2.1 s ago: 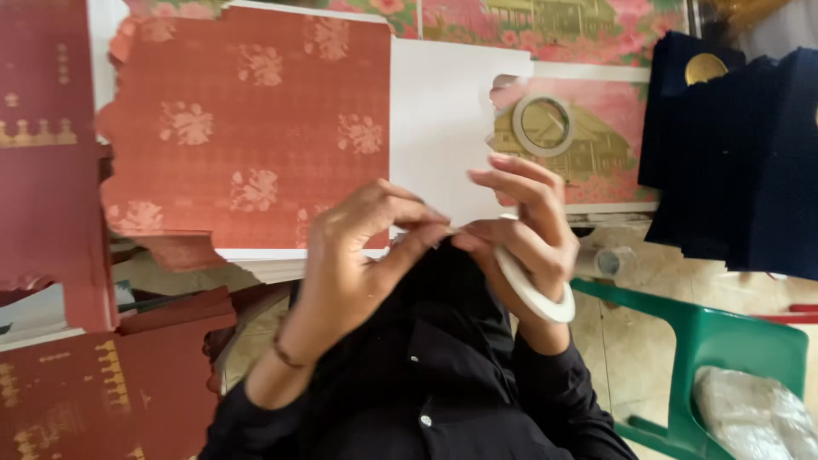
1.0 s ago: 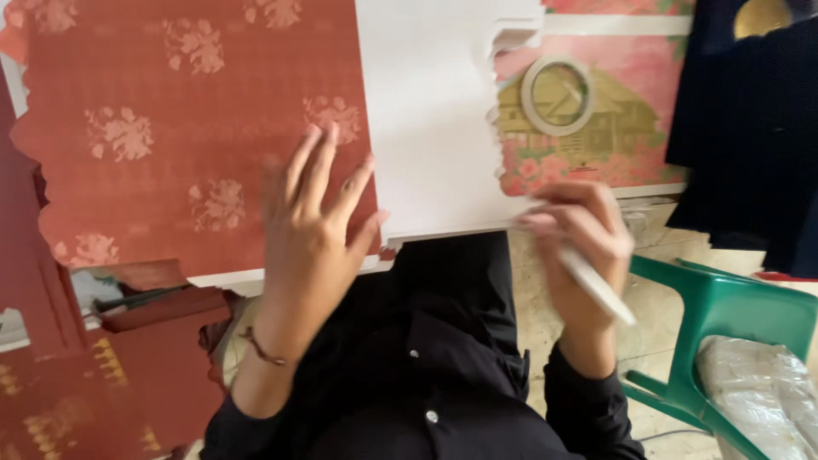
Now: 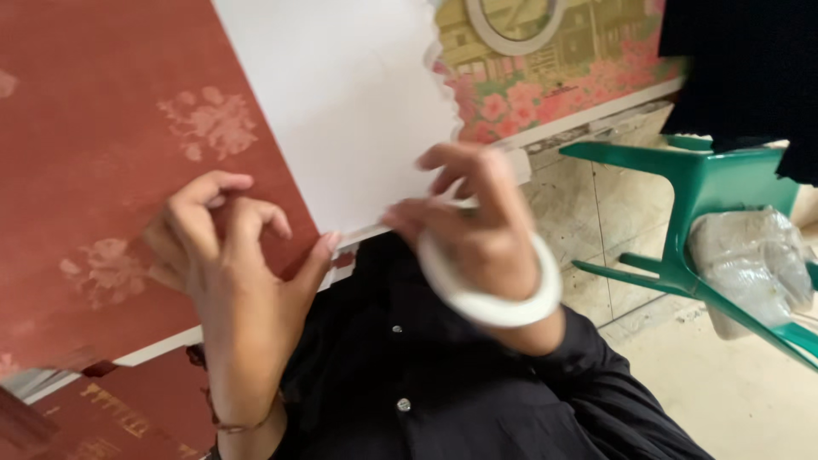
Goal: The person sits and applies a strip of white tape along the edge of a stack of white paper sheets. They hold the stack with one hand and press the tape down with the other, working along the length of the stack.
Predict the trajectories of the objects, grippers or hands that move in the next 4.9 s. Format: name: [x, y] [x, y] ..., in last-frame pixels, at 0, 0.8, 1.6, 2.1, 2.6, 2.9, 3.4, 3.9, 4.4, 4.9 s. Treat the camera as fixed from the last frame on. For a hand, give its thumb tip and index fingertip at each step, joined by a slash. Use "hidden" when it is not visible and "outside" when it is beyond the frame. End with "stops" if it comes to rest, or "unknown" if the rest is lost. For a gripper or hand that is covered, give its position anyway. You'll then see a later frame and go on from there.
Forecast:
white tape roll: [488, 275] [619, 194] [542, 221] [539, 232] [488, 272] [445, 279] [591, 244] [614, 199] [643, 219] [564, 219]
red and white paper sheet: [192, 153] [192, 153] [192, 153] [192, 153] [192, 153] [192, 153] [192, 153] [192, 153] [80, 139] [43, 163]
red and white paper sheet: hidden hidden [388, 101] [388, 101] [388, 101] [388, 101] [388, 101] [388, 101] [393, 86] [311, 90]
left hand: [335, 247]/[281, 252] [351, 240]/[299, 236] [407, 181]/[370, 114] [423, 178]/[377, 125] [339, 200]/[273, 144] [310, 245]/[258, 190] [338, 248]/[268, 191] [379, 236]/[311, 165] [363, 150]/[384, 127] [432, 184]/[405, 113]
right hand: [385, 217]/[394, 209] [527, 154]/[550, 157] [451, 183]/[456, 179] [461, 174]/[465, 181] [390, 244]/[394, 237] [346, 244]/[359, 246] [491, 192]/[509, 188] [528, 162]/[548, 166] [550, 165]/[558, 156] [483, 177]/[483, 173]

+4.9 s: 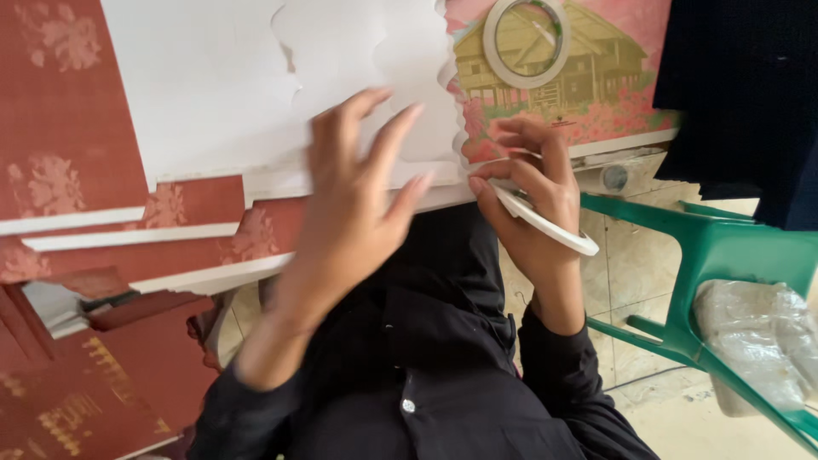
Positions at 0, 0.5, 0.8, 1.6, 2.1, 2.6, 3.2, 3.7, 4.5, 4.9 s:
white tape roll: [543, 221] [544, 236] [556, 281] [442, 254] [606, 219] [596, 219] [533, 208] [535, 220] [444, 255] [443, 256]
left hand: [432, 174]/[416, 108] [448, 184]/[421, 113] [447, 182]/[419, 111] [347, 212]/[299, 145] [346, 219]/[302, 146] [504, 178]/[480, 109] [413, 160]/[398, 94] [445, 171]/[404, 92] [333, 208]/[274, 128] [355, 215]/[283, 139]
right hand: [477, 175]/[478, 173] [483, 181]/[488, 188] [503, 221]/[513, 224] [358, 215]/[371, 213] [531, 176]/[547, 177] [530, 176]/[547, 179] [463, 169]/[463, 161] [475, 169]/[474, 171] [365, 221]/[369, 220] [371, 209]/[372, 180]

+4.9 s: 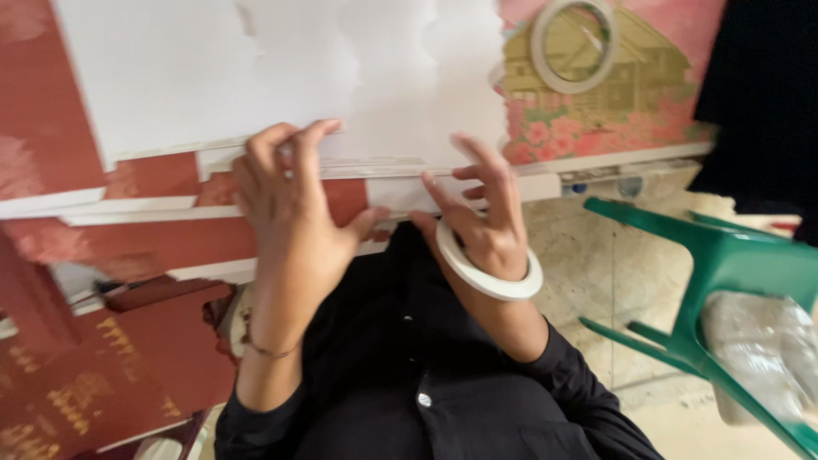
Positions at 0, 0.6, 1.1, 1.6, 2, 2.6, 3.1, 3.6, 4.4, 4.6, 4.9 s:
white tape roll: [488, 258] [634, 229] [691, 243] [571, 224] [576, 228] [592, 249] [574, 287] [499, 246] [648, 228] [635, 224] [683, 241]
red and white paper sheet: [467, 83] [467, 83] [471, 86] [391, 60] stops
left hand: [394, 211]/[331, 131] [403, 217]/[346, 125] [354, 173]/[412, 100] [481, 174]/[471, 89] [484, 171]/[465, 89] [482, 172]/[466, 97] [463, 151]/[440, 85] [369, 207]/[329, 132] [385, 215]/[337, 131] [422, 212]/[369, 124] [540, 221]/[524, 140]
right hand: [415, 207]/[421, 178] [563, 181]/[579, 184] [626, 169]/[632, 169] [509, 173]/[507, 168] [523, 171]/[522, 171] [534, 185]/[544, 164] [497, 228]/[503, 221] [415, 210]/[424, 213] [570, 183]/[588, 188] [565, 185]/[580, 189] [612, 183]/[626, 188]

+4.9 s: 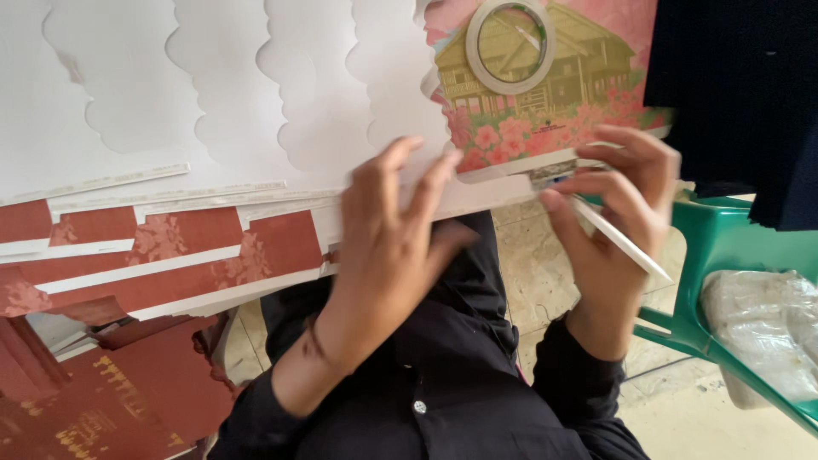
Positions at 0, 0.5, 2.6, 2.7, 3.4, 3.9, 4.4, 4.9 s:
white tape roll: [617, 238] [557, 226] hidden [680, 391] [415, 285] [598, 238] [581, 223] [558, 220]
red and white paper sheet: [399, 83] [347, 94] [360, 114] [360, 114] [360, 114] hidden hidden hidden
red and white paper sheet: hidden [397, 208] [397, 208] [397, 208] [397, 208] [397, 208] [397, 208] [380, 171]
left hand: [482, 229]/[453, 152] [249, 196]/[287, 122] [255, 360]/[139, 284] [277, 301]/[196, 236] [334, 229]/[238, 168] [334, 235]/[265, 177] [442, 208]/[394, 131] [219, 193]/[265, 125]
right hand: [542, 186]/[559, 188] [487, 186]/[488, 174] [619, 343]/[562, 283] [604, 333]/[536, 268] [334, 232]/[342, 234] [515, 187]/[534, 190] [515, 183]/[530, 184] [488, 172]/[496, 162]

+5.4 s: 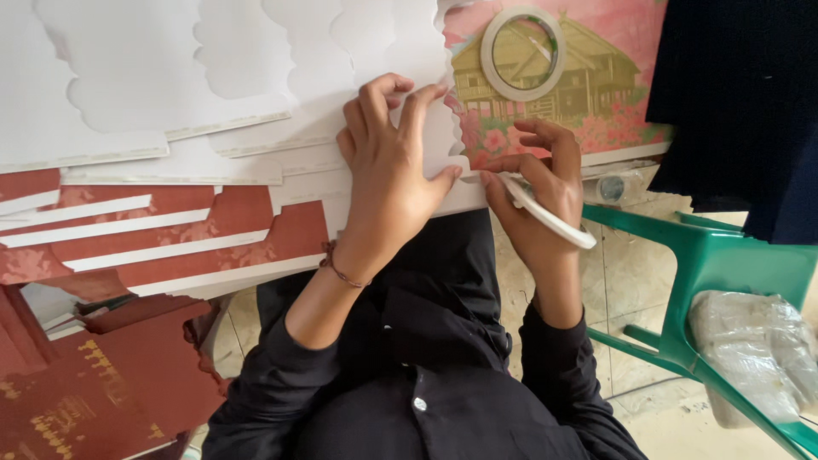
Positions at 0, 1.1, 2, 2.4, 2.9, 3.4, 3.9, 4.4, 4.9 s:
white tape roll: [546, 212] [450, 270] [583, 237] [598, 246] [534, 250] [522, 251] [514, 299] [428, 268] [502, 266]
red and white paper sheet: [441, 141] [441, 141] [441, 141] [441, 141] [356, 193] hidden hidden hidden hidden
left hand: [454, 174]/[438, 94] [322, 215]/[279, 147] [337, 231]/[297, 154] [493, 238]/[447, 134] [188, 188]/[235, 141] [429, 199]/[419, 127] [434, 203]/[418, 131] [315, 215]/[267, 149] [338, 225]/[277, 147]
right hand: [488, 168]/[491, 169] [370, 234]/[371, 232] [516, 190]/[529, 193] [531, 187]/[545, 195] [461, 201]/[465, 195] [463, 190]/[461, 171] [463, 235]/[467, 243] [352, 232]/[354, 234] [425, 217]/[438, 216]

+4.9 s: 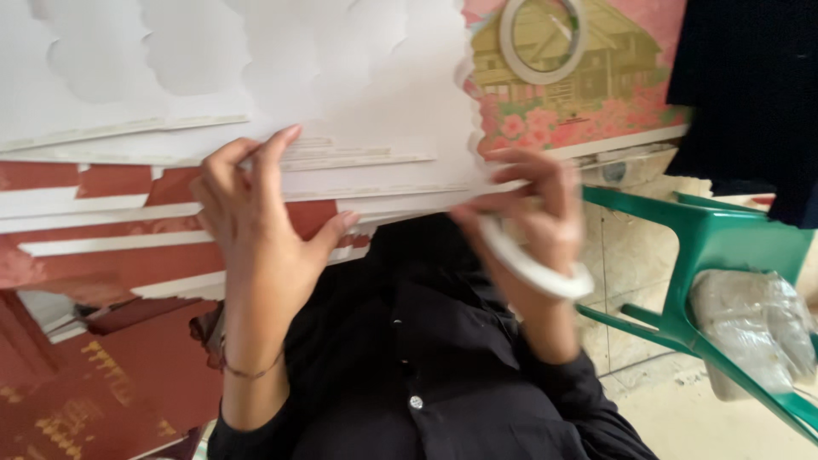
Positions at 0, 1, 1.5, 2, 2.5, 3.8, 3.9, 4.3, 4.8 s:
white tape roll: [537, 258] [622, 227] [554, 227] [557, 233] [544, 265] [601, 224] [617, 230] [584, 228] [562, 215]
red and white paper sheet: [403, 202] [432, 198] hidden hidden hidden hidden hidden hidden hidden
red and white paper sheet: hidden hidden [456, 134] [456, 134] [456, 134] [456, 134] [456, 134] [387, 156] [313, 158]
left hand: [359, 218]/[295, 137] [299, 191]/[350, 130] [441, 162]/[438, 89] [463, 177]/[447, 103] [446, 165]/[434, 102] [456, 200]/[428, 105] [509, 207]/[474, 108] [227, 165]/[280, 128] [456, 169]/[450, 92]
right hand: [454, 209]/[467, 207] [548, 165]/[569, 170] [486, 179]/[489, 175] [497, 171]/[497, 177] [474, 210]/[475, 200] [538, 178]/[553, 183] [551, 172]/[569, 178] [509, 173]/[520, 169] [496, 162]/[492, 159]

